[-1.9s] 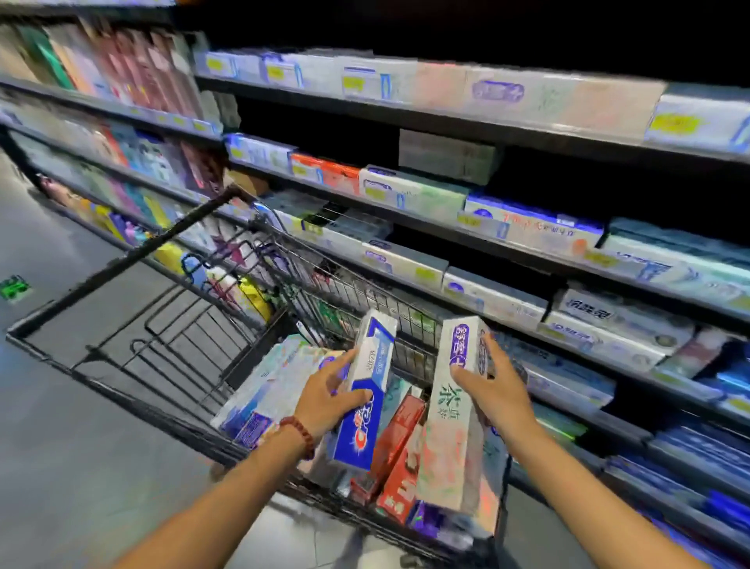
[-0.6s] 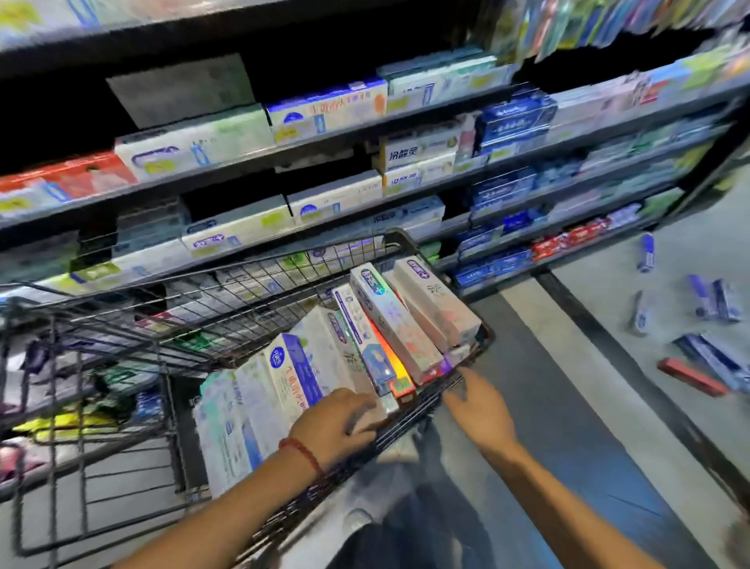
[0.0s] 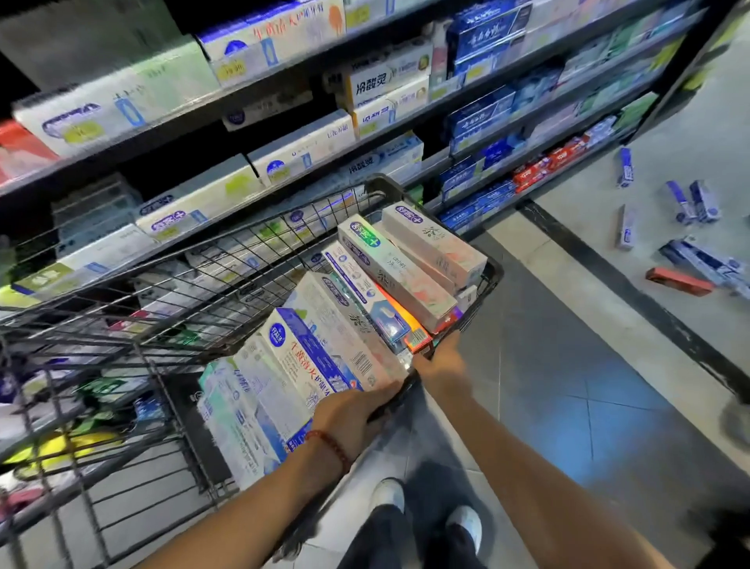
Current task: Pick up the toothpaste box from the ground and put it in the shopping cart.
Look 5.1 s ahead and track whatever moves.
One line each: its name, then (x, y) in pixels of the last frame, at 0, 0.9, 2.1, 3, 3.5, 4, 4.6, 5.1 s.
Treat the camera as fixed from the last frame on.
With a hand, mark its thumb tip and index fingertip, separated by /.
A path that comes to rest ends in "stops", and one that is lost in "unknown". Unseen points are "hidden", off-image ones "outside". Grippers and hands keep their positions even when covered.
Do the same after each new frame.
black wire shopping cart: (240, 364) (323, 316) (461, 223) (482, 215) (504, 196) (580, 174) stops
left hand: (392, 403)/(402, 371) (489, 380)/(494, 344) (680, 237)/(681, 217) (746, 177)/(742, 161) outside outside outside outside
right hand: (414, 354)/(449, 332) (489, 321)/(507, 299) (666, 221)/(675, 206) (719, 168)/(728, 162) outside outside outside outside

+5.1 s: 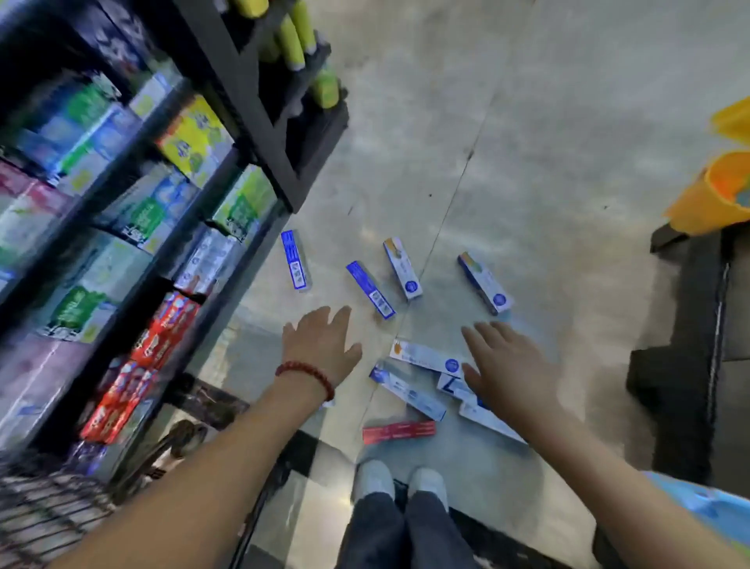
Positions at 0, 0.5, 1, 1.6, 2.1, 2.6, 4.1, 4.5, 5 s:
pale pink tea toothpaste box: (322, 365) (322, 365) (322, 362) (343, 328) (256, 236) hidden hidden hidden hidden
shiny blue Crest toothpaste box with mint leaf: (408, 393) (408, 393) (395, 375) (385, 325) (351, 221) hidden hidden hidden hidden
left hand: (356, 340)/(344, 301) (346, 385)/(327, 360) (334, 375)/(317, 347) (362, 344)/(327, 308) (298, 264)/(205, 191) unknown
right hand: (474, 382)/(472, 345) (406, 398)/(401, 367) (405, 393)/(393, 365) (384, 340)/(394, 298) (348, 253)/(365, 160) unknown

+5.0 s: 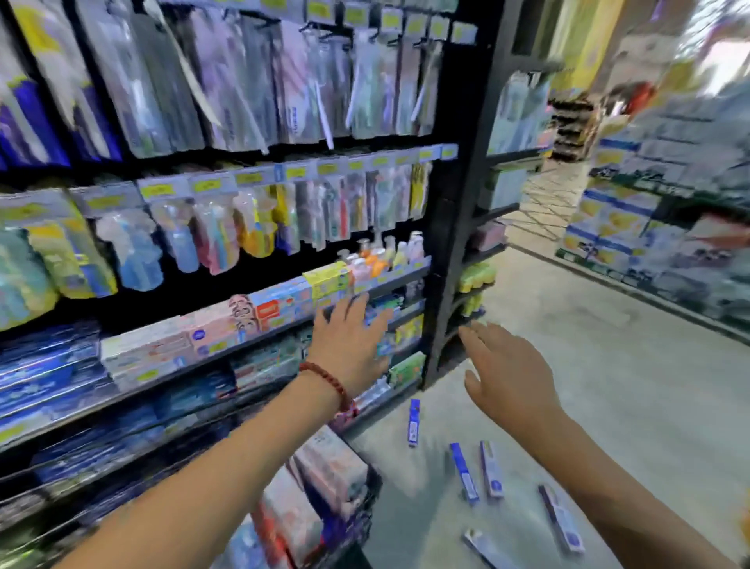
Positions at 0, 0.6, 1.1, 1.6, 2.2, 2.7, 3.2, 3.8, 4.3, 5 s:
red Canban toothpaste box: outside outside outside outside outside (502, 527) (561, 402) (417, 331) (40, 536) outside
white toothpaste box with orange ox and blue logo: outside outside outside outside outside (545, 554) (610, 433) (467, 337) (187, 474) (210, 539)
left hand: (391, 349)/(390, 300) (568, 432)/(567, 397) (509, 555)/(509, 523) outside outside (507, 530)/(495, 494) (559, 405)/(539, 367) (416, 336)/(381, 285) (66, 523)/(35, 462) outside
right hand: (484, 400)/(475, 352) (647, 461)/(641, 430) outside outside outside (546, 547)/(557, 516) (620, 420)/(624, 387) (464, 312)/(466, 267) (194, 437)/(191, 384) (196, 519)/(199, 476)

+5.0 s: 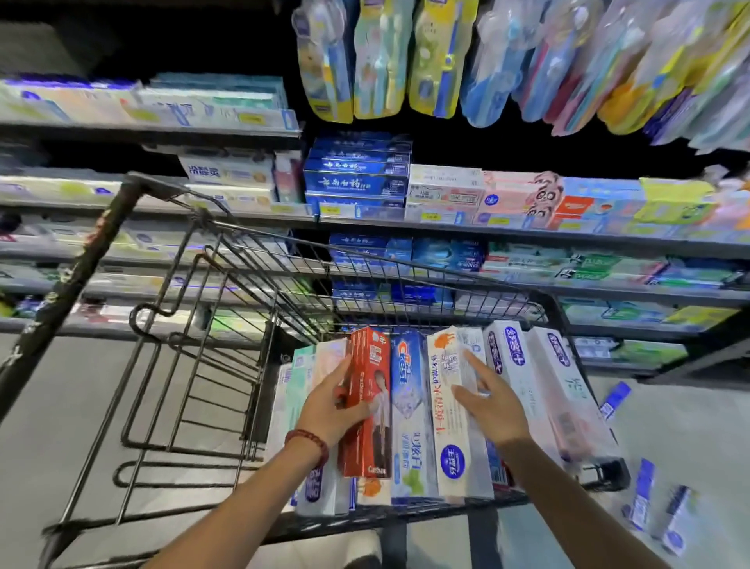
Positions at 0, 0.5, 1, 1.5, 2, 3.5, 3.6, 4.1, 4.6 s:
left hand: (373, 405)/(354, 355) (421, 354)/(414, 302) outside outside outside outside outside outside outside
right hand: (454, 385)/(464, 348) (508, 369)/(521, 333) outside outside outside outside outside outside outside

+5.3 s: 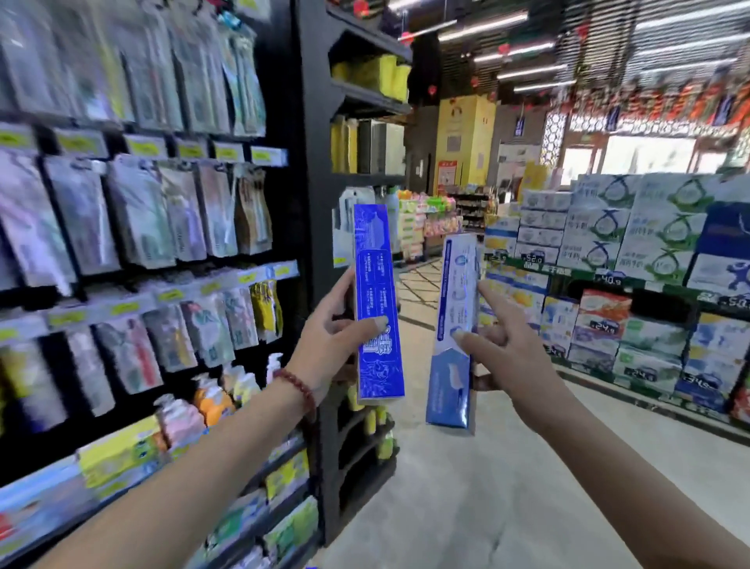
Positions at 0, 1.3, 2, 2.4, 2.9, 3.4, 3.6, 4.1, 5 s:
white toothpaste box with orange ox and blue side: (376, 300) hidden outside hidden hidden hidden hidden hidden hidden
blue and white Crest 7 toothpaste box: (454, 331) outside outside outside outside stops
right hand: (458, 331)/(475, 277) outside outside outside outside outside outside/(52, 560) (433, 527)/(432, 481) (480, 503)/(481, 486)

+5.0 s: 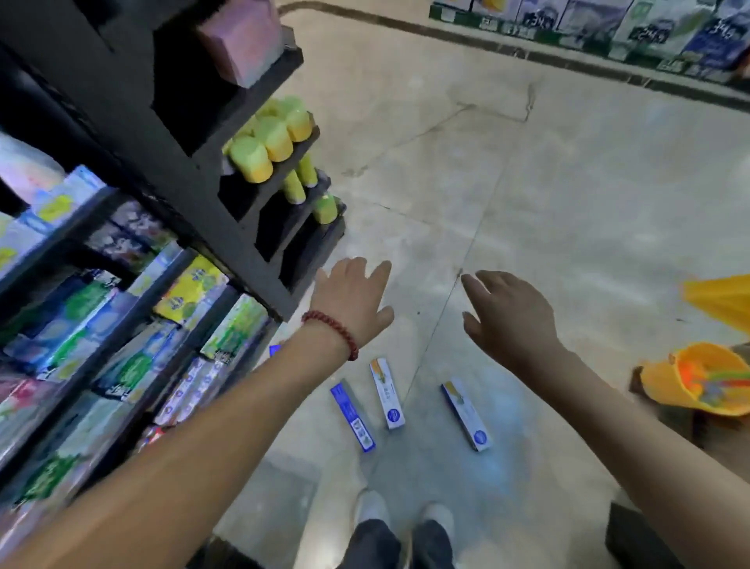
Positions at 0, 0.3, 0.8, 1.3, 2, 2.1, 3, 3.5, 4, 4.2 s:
white and blue herbal toothpaste box: (387, 392) (387, 392) (387, 389) (401, 388) (339, 298) (301, 283) hidden hidden hidden hidden
white and blue herbal toothpaste box: (466, 414) (466, 414) (459, 404) (452, 402) (405, 315) (379, 279) hidden hidden hidden hidden
left hand: (390, 300)/(384, 254) (401, 363)/(396, 336) (404, 402)/(393, 370) (411, 400)/(397, 366) (363, 320)/(316, 247) (334, 305)/(268, 214) unknown
right hand: (474, 320)/(475, 290) (465, 379)/(463, 355) (458, 419)/(455, 390) (443, 403)/(452, 373) (390, 312)/(403, 240) (353, 277)/(377, 177) unknown

